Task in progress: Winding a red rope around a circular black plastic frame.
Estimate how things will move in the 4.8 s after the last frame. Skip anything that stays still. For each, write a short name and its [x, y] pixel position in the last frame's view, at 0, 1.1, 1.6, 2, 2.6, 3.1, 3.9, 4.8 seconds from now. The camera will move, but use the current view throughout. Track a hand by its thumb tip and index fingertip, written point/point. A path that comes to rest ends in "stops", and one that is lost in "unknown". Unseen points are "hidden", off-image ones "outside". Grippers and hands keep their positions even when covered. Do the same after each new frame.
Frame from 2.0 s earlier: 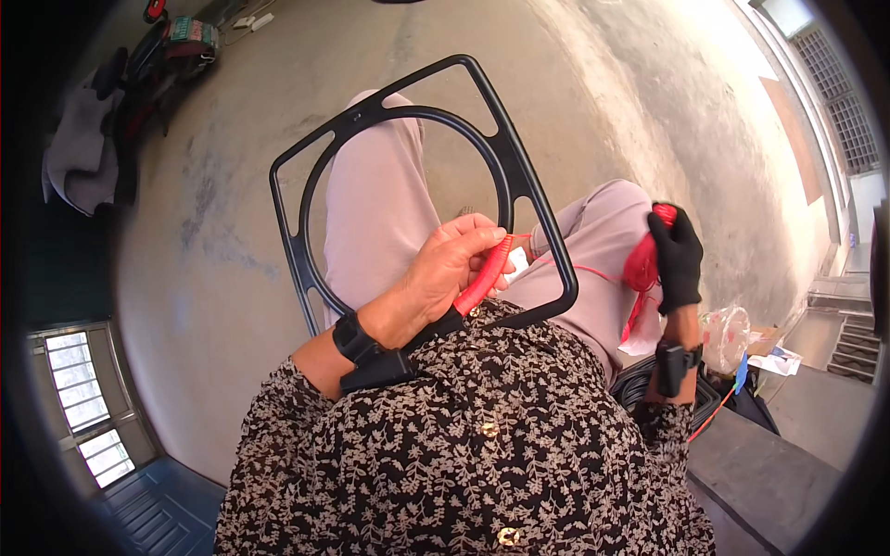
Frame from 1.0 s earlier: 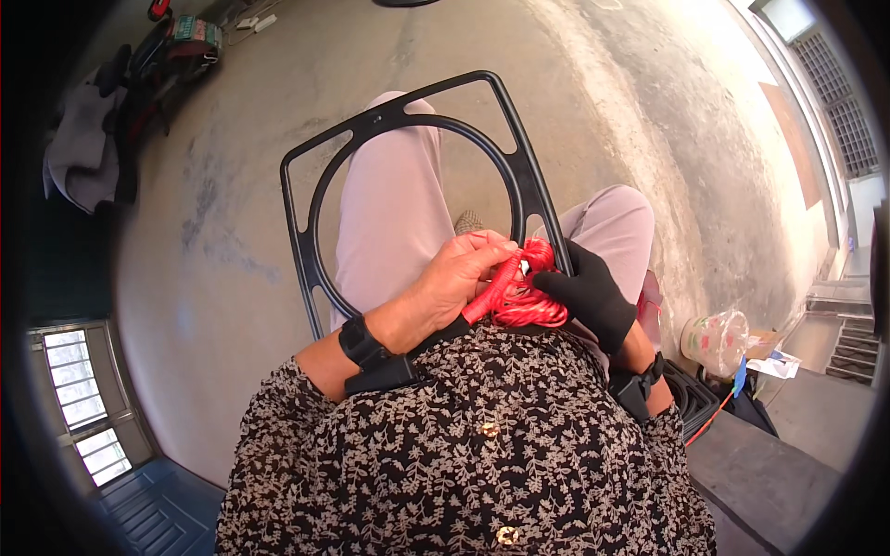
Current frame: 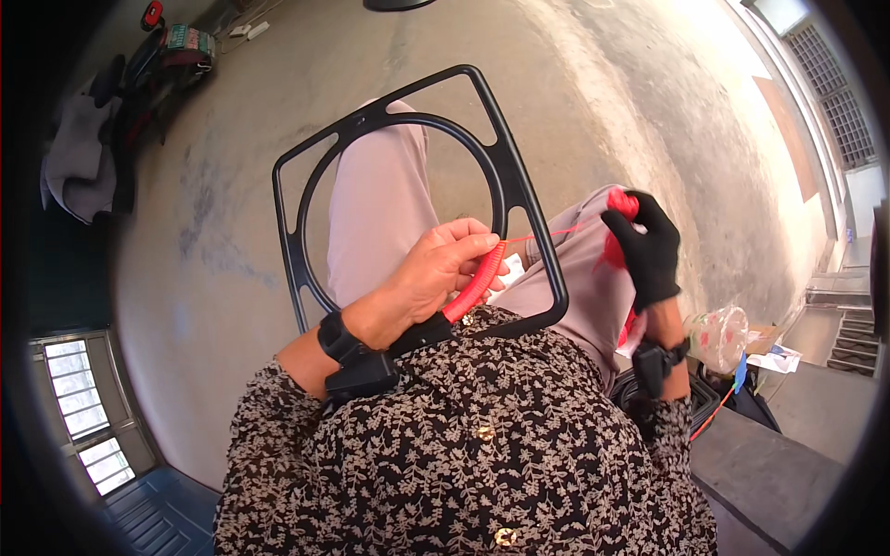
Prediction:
bundle of red rope: [617, 227] [514, 298] [646, 297] [634, 254] [537, 250] [516, 286] [571, 295] [546, 187]
left hand: [487, 233]/[493, 245] [491, 245]/[500, 249] [480, 228]/[493, 239] [489, 233]/[495, 245] [500, 243]/[510, 251] [493, 242]/[502, 250] [465, 219]/[473, 229] [495, 250]/[510, 267]
right hand: [612, 215]/[619, 199] [518, 293]/[512, 270] [660, 265]/[645, 268] [656, 224]/[648, 216] [525, 187]/[484, 184] [523, 273]/[519, 255] [588, 330]/[584, 283] [562, 179]/[554, 175]

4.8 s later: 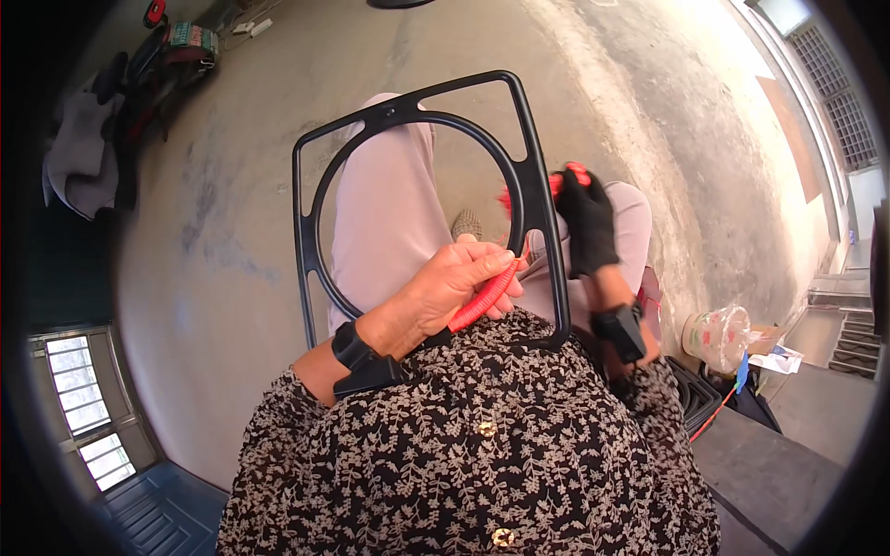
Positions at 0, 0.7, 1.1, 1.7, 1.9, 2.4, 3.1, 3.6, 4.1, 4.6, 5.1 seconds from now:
black plastic frame with circular ring: [424, 222] [409, 221] [408, 221] [410, 218] [407, 216] [412, 215] [420, 220] [409, 218] [414, 215] [402, 216] [407, 214]
bundle of red rope: [555, 185] [521, 281] [538, 304] [644, 270] [612, 260] [652, 221] [533, 254] [508, 281] [526, 295] [692, 295] [678, 294]
left hand: [504, 249]/[519, 266] [494, 243]/[506, 243] [494, 237]/[503, 249] [489, 230]/[501, 241] [487, 229]/[496, 243] [490, 232]/[498, 245] [501, 241]/[513, 248] [493, 232]/[500, 240] [493, 231]/[502, 243] [478, 222]/[489, 237] [485, 219]/[494, 230]
right hand: [571, 178]/[562, 173] [519, 256]/[511, 238] [539, 272]/[515, 269] [671, 225]/[648, 223] [646, 218]/[627, 211] [675, 197]/[668, 190] [529, 191]/[492, 182] [528, 261]/[521, 238] [566, 258]/[530, 245] [716, 257]/[696, 251] [699, 261]/[688, 261]

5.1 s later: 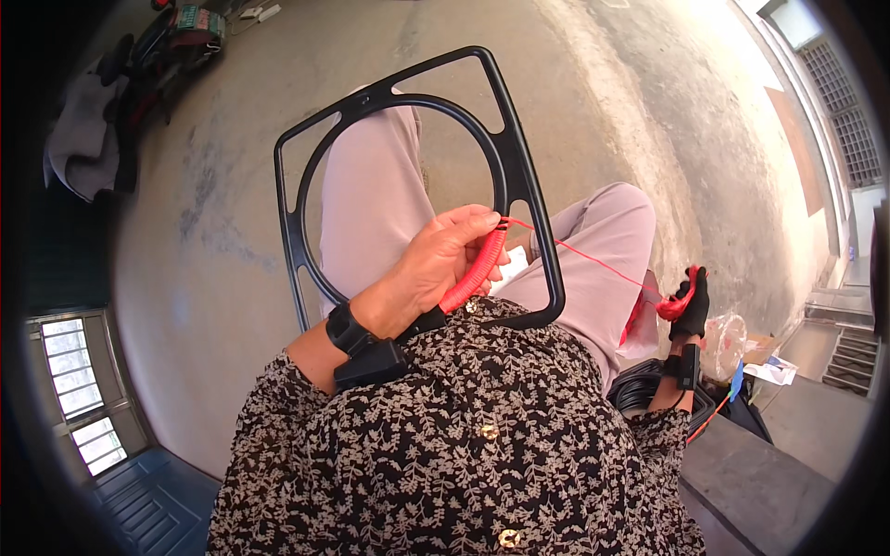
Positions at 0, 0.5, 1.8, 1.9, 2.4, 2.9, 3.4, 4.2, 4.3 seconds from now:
bundle of red rope: [677, 299] [494, 181] [681, 283] [682, 287] [608, 208] [542, 256] [522, 292] [664, 270] [655, 263]
left hand: [489, 214]/[498, 225] [509, 239]/[514, 253] [494, 220]/[507, 237] [494, 220]/[506, 236] [503, 219]/[507, 234] [505, 233]/[518, 240] [502, 225]/[508, 231] [498, 217]/[502, 227] [499, 219]/[502, 228]
right hand: [700, 267]/[689, 266] [544, 163]/[540, 153] [699, 246]/[682, 233] [705, 252]/[689, 238] [621, 199]/[627, 185] [568, 150]/[490, 167] [547, 262]/[519, 260] [692, 240]/[679, 229] [687, 234]/[676, 220]

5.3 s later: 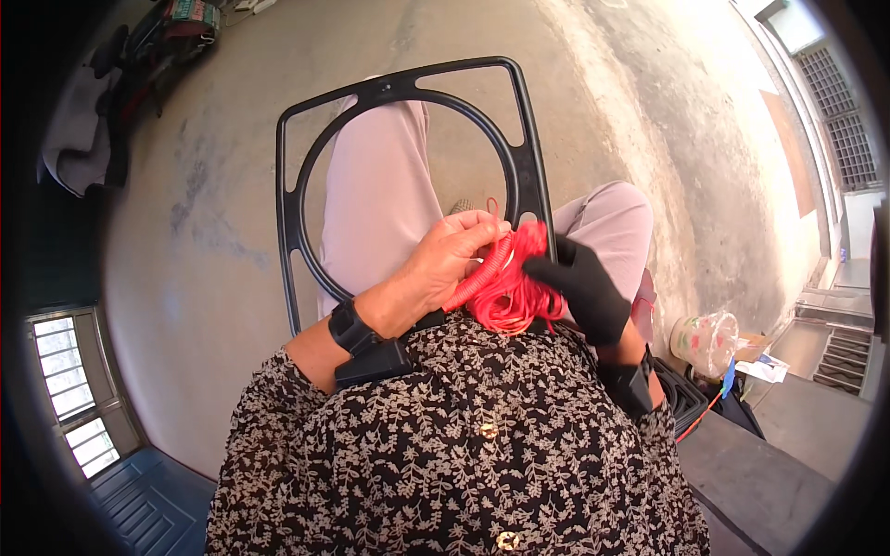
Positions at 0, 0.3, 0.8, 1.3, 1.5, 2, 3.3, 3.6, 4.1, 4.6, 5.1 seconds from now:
bundle of red rope: [512, 282] [518, 279] [680, 291] [578, 178] [476, 198] [521, 244] [676, 281] [619, 231] [522, 231] [518, 273] [584, 276]
right hand: [530, 259]/[517, 246] [557, 240]/[531, 230] [707, 252]/[691, 244] [592, 168]/[603, 151] [528, 169]/[508, 158] [532, 207]/[520, 208] [694, 239]/[670, 232] [633, 211]/[644, 192] [529, 187]/[497, 165] [526, 243]/[519, 232] [601, 234]/[574, 234]

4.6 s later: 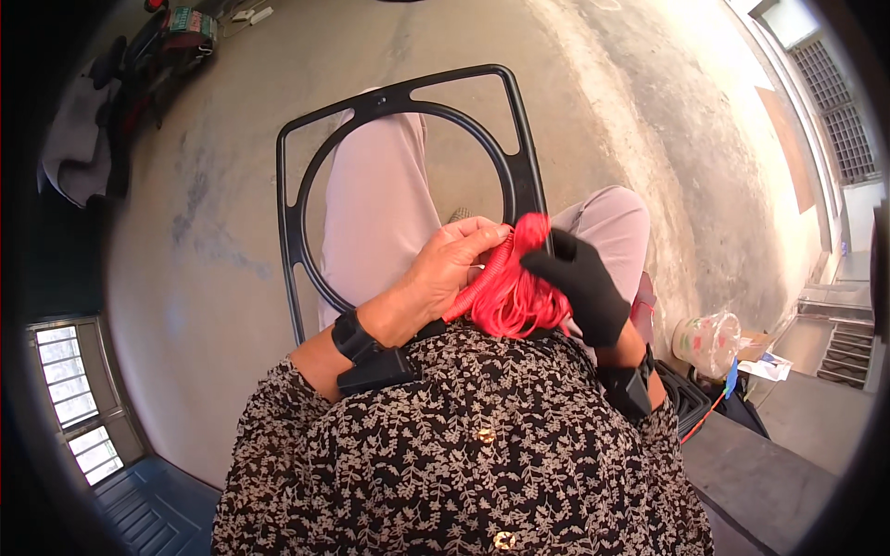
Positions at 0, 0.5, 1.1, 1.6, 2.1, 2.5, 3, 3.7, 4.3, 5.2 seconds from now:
bundle of red rope: [516, 284] [582, 284] [606, 229] [546, 250] [509, 295] [522, 296] [586, 257] [615, 283] [627, 251] [519, 284]
left hand: [497, 229]/[507, 235] [492, 228]/[501, 243] [497, 222]/[503, 235] [501, 239]/[515, 246] [501, 232]/[508, 242] [501, 229]/[511, 241] [501, 238]/[512, 257] [492, 225]/[505, 240] stops
right hand: [524, 253]/[517, 242] [599, 241]/[572, 242] [609, 209]/[623, 191] [564, 161]/[488, 174] [521, 286]/[516, 269] [527, 274]/[513, 260] [607, 233]/[579, 224] [646, 238]/[615, 238] [637, 219]/[641, 205] [516, 247]/[512, 234]

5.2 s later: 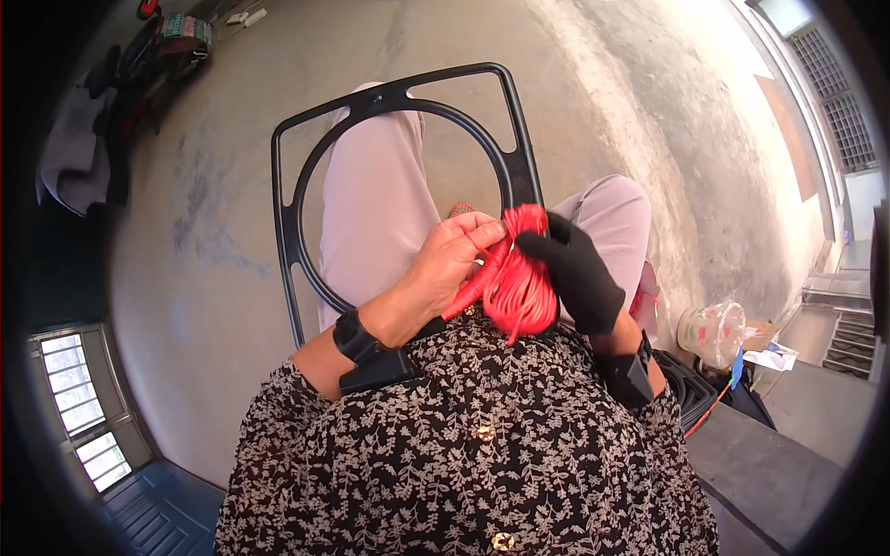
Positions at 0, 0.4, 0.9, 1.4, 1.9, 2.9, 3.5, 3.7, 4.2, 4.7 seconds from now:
black plastic frame with circular ring: [405, 211] [409, 208] [407, 208] [418, 209] [410, 212] [405, 207] [412, 205] [411, 208] [418, 213] [422, 217]
bundle of red rope: [521, 277] [535, 287] [677, 292] [557, 160] [523, 247] [701, 268] [613, 179] [568, 170] [559, 179] [530, 262]
left hand: [495, 223]/[504, 229] [496, 215]/[503, 225] [492, 208]/[503, 225] [505, 223]/[511, 238] [498, 225]/[511, 227] [493, 210]/[506, 229] [503, 213]/[514, 228] [504, 215]/[516, 233] [515, 240]/[527, 259] [507, 245]/[518, 241]
right hand: [518, 239]/[513, 226] [568, 236]/[535, 235] [702, 249]/[682, 244] [552, 157]/[559, 143] [514, 199]/[502, 181] [728, 236]/[714, 219] [642, 179]/[640, 168] [605, 156]/[590, 153] [581, 169]/[567, 170] [552, 162]/[482, 176]

